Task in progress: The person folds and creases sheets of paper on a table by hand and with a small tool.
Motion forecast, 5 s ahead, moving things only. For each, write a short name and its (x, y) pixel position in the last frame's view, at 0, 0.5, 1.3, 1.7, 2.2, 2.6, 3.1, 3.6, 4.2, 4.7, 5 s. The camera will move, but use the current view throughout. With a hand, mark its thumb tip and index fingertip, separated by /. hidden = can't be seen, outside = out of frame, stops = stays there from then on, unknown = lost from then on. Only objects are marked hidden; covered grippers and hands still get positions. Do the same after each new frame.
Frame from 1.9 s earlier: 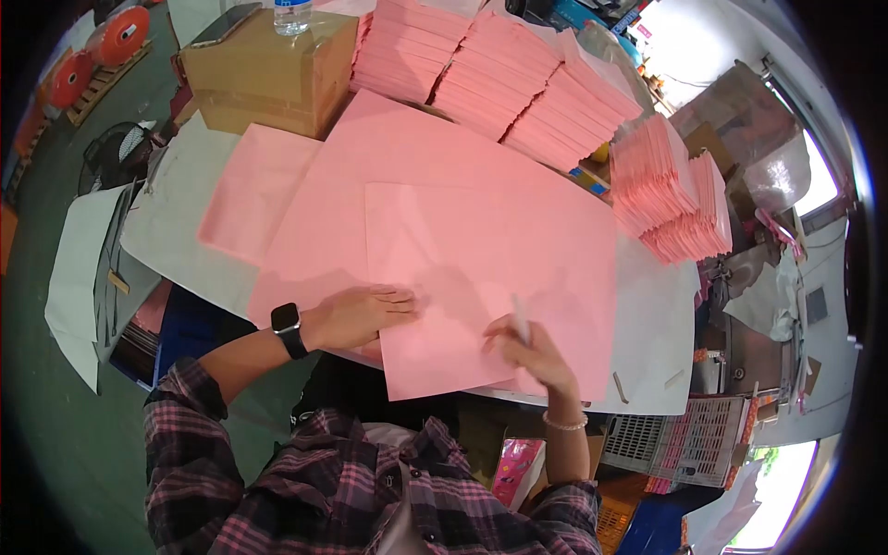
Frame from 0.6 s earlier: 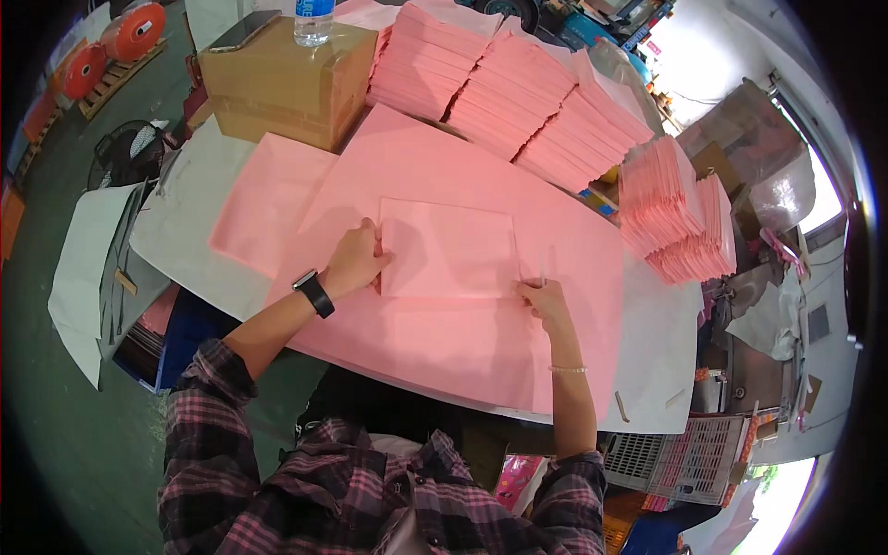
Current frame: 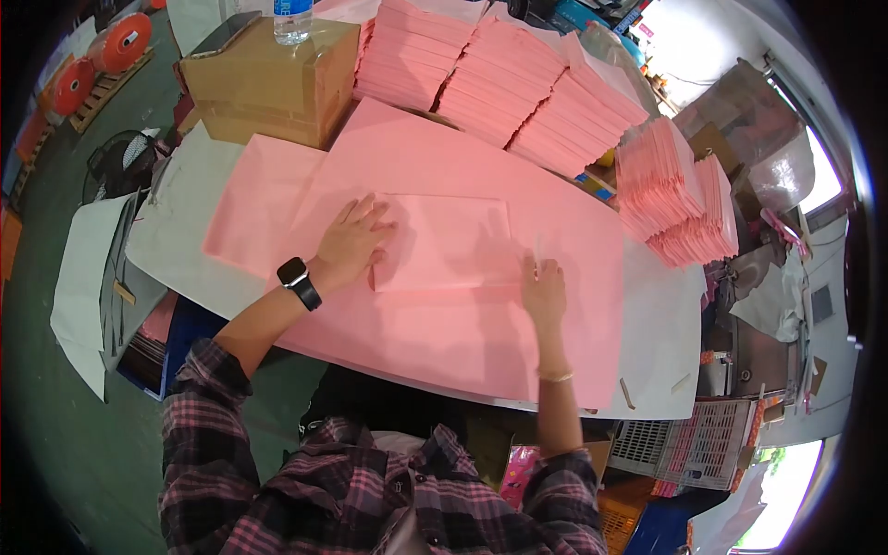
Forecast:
small white creasing tool: (537, 258) (540, 297) (472, 279) (426, 300) (453, 303) (473, 323) (506, 340) (598, 440) (587, 437) (595, 418) (592, 394)
pink paper sheet: (444, 243) (450, 245) (444, 247) (410, 257) (252, 221) (264, 205) stops
pink paper sheet: (451, 322) (451, 322) (451, 322) (451, 322) (451, 322) (451, 322) (451, 322) (451, 322) (451, 322) (451, 322) (514, 286)
left hand: (379, 252)/(390, 226) (378, 256)/(393, 229) (375, 231)/(388, 219) (383, 298)/(398, 316) (227, 210)/(221, 204) (235, 190)/(229, 185) (235, 179)/(222, 157) (515, 397)/(538, 369) (560, 403)/(584, 374) stops
right hand: (519, 269)/(525, 272) (528, 298)/(530, 295) (473, 296)/(473, 272) (442, 311)/(435, 283) (427, 316)/(421, 306) (451, 328)/(443, 321) (488, 340)/(482, 333) (597, 432)/(590, 422) (587, 434)/(580, 424) (594, 416)/(598, 415) (590, 399)/(602, 397)

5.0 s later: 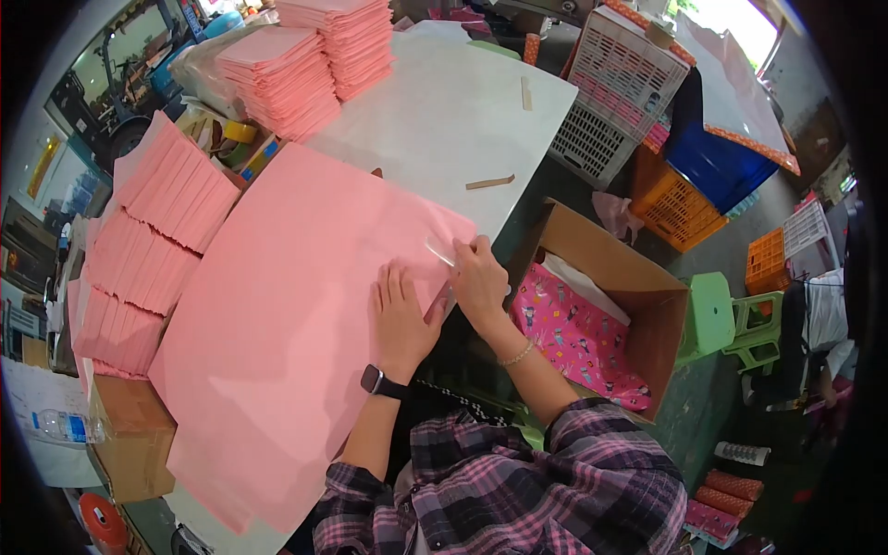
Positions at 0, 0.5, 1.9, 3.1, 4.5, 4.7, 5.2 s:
small white creasing tool: (444, 255) (439, 256) (361, 302) hidden hidden (205, 247) (405, 433)
pink paper sheet: (298, 312) (300, 310) (295, 320) (284, 353) (295, 367) (300, 372) (289, 373)
left hand: (438, 300)/(404, 266) (438, 303)/(408, 276) (327, 363)/(305, 327) (218, 474)/(207, 464) (244, 454)/(223, 454) (240, 454)/(218, 452) (230, 449)/(223, 451)
right hand: (450, 260)/(456, 241) (443, 259)/(446, 238) (384, 294)/(379, 286) (288, 503)/(276, 496) (223, 301)/(224, 298) (208, 248)/(209, 246) (398, 390)/(387, 401)

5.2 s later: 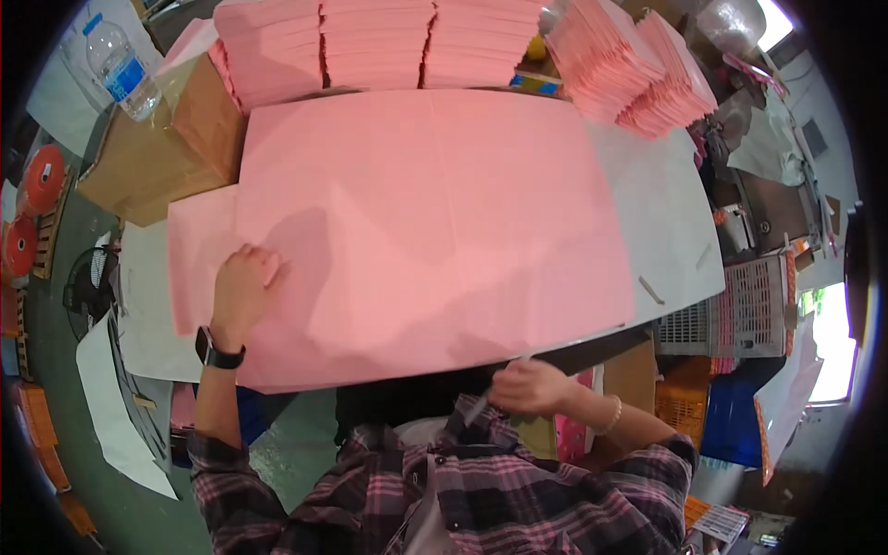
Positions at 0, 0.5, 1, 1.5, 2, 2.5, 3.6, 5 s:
small white creasing tool: (479, 407) (485, 360) (522, 401) (535, 334) (542, 278) (544, 273) (542, 269) (391, 449)
pink paper sheet: (347, 236) (357, 248) (392, 301) (407, 228) (416, 243) (415, 239) (419, 232) (409, 242)
left hand: (286, 269)/(272, 261) (285, 271)/(268, 260) (320, 355)/(340, 324) (277, 279)/(297, 269) (307, 284)/(313, 263) (301, 268)/(298, 261) (458, 298)/(453, 262) (450, 297)/(438, 263)
right hand: (507, 371)/(493, 371) (478, 363)/(472, 336) (525, 409)/(506, 405) (543, 193)/(531, 202) (519, 290)/(517, 292) (519, 286)/(518, 290) (519, 284)/(522, 291) (418, 445)/(407, 430)

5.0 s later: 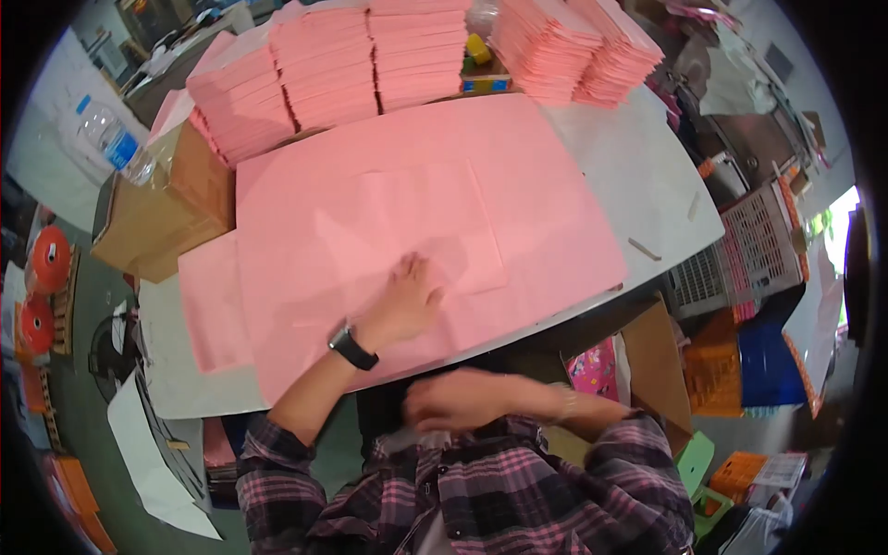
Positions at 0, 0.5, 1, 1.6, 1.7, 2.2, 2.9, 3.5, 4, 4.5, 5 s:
small white creasing tool: (402, 438) (466, 307) (514, 246) (458, 197) (459, 196) (466, 194) (463, 193) (370, 306) (389, 293) (410, 279) (381, 339)
pink paper sheet: (391, 250) (384, 250) (414, 283) (376, 249) (376, 249) (376, 248) (377, 253) (383, 253) (381, 253) (379, 259) (340, 307)
left hand: (438, 291)/(422, 264) (434, 314)/(419, 266) (386, 352)/(391, 322) (342, 297)/(354, 299) (345, 302)/(355, 303) (339, 297)/(348, 310) (332, 317)/(314, 296) (333, 316)/(314, 272) (317, 296)/(316, 273) (314, 297)/(315, 275) (336, 338)/(340, 330)
right hand: (427, 431)/(415, 418) (487, 301)/(479, 285) (497, 272)/(488, 268) (442, 222)/(453, 226) (443, 224)/(453, 226) (447, 220)/(454, 223) (445, 220)/(452, 224) (390, 295)/(390, 289) (402, 302)/(400, 294) (425, 296)/(415, 282) (381, 352)/(365, 336)

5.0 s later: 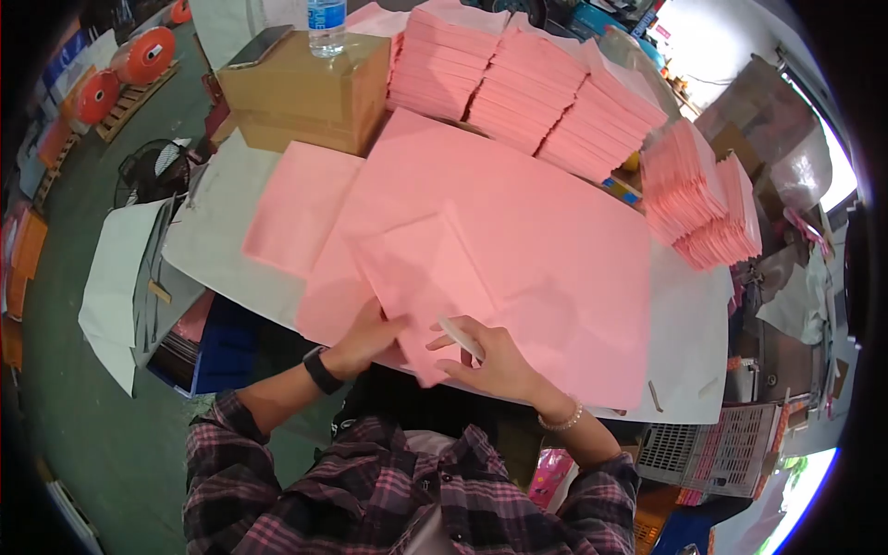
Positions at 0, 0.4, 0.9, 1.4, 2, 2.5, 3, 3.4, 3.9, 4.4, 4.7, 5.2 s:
small white creasing tool: (462, 339) (516, 317) (526, 326) (570, 390) (604, 440) (606, 438) (613, 431) (623, 432) (620, 431) (626, 403) stops
pink paper sheet: (427, 289) (288, 224) (302, 207) stops
left hand: (411, 312)/(414, 307) (256, 224)/(251, 217) (270, 203)/(264, 194) (344, 214)/(335, 181) (580, 410)/(610, 381) (585, 401)/(611, 373) (593, 404)/(614, 374) unknown
right hand: (454, 349)/(450, 328) (490, 326)/(486, 318) (504, 337)/(500, 332) (566, 391)/(568, 386) (604, 435)/(598, 425) (604, 432)/(597, 423) (613, 426)/(608, 421) (628, 424)/(628, 418) (622, 425)/(622, 417) (624, 408)/(637, 405) (618, 398)/(637, 390) (619, 398)/(639, 389)

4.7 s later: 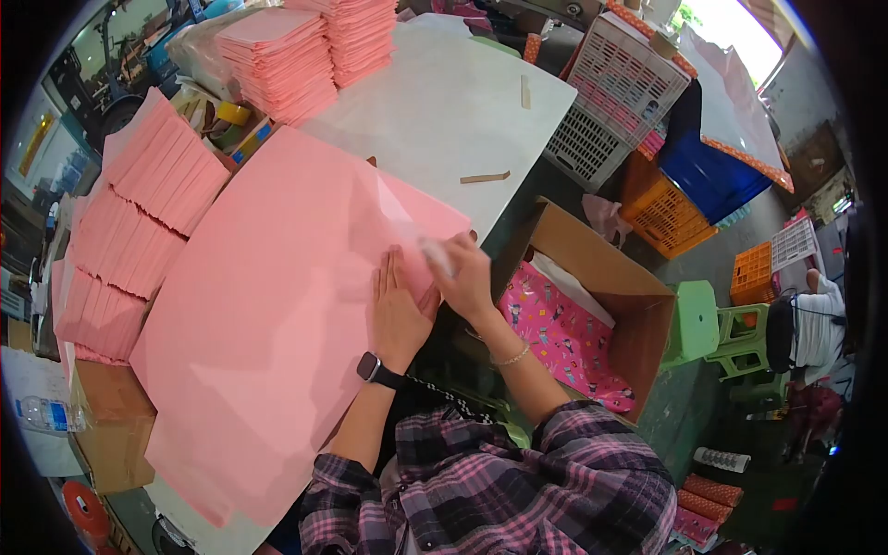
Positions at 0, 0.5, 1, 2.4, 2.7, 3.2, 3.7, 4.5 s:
small white creasing tool: (438, 257) (437, 258) (460, 244) (267, 476) hidden hidden hidden hidden
pink paper sheet: (287, 298) (288, 295) (286, 297) (281, 321) (269, 334) (268, 336) (267, 338) (284, 359)
left hand: (432, 288)/(399, 249) (427, 285)/(397, 252) (431, 285)/(401, 250) (210, 463)/(190, 446) (193, 456)/(186, 448) (194, 460)/(190, 452) (187, 459)/(177, 447) (217, 430)/(191, 427)
right hand: (433, 261)/(433, 233) (433, 259)/(432, 231) (442, 237)/(446, 220) (286, 472)/(269, 465) (275, 493)/(259, 488) (267, 499)/(256, 494) (268, 500)/(256, 496) (201, 244)/(199, 246)

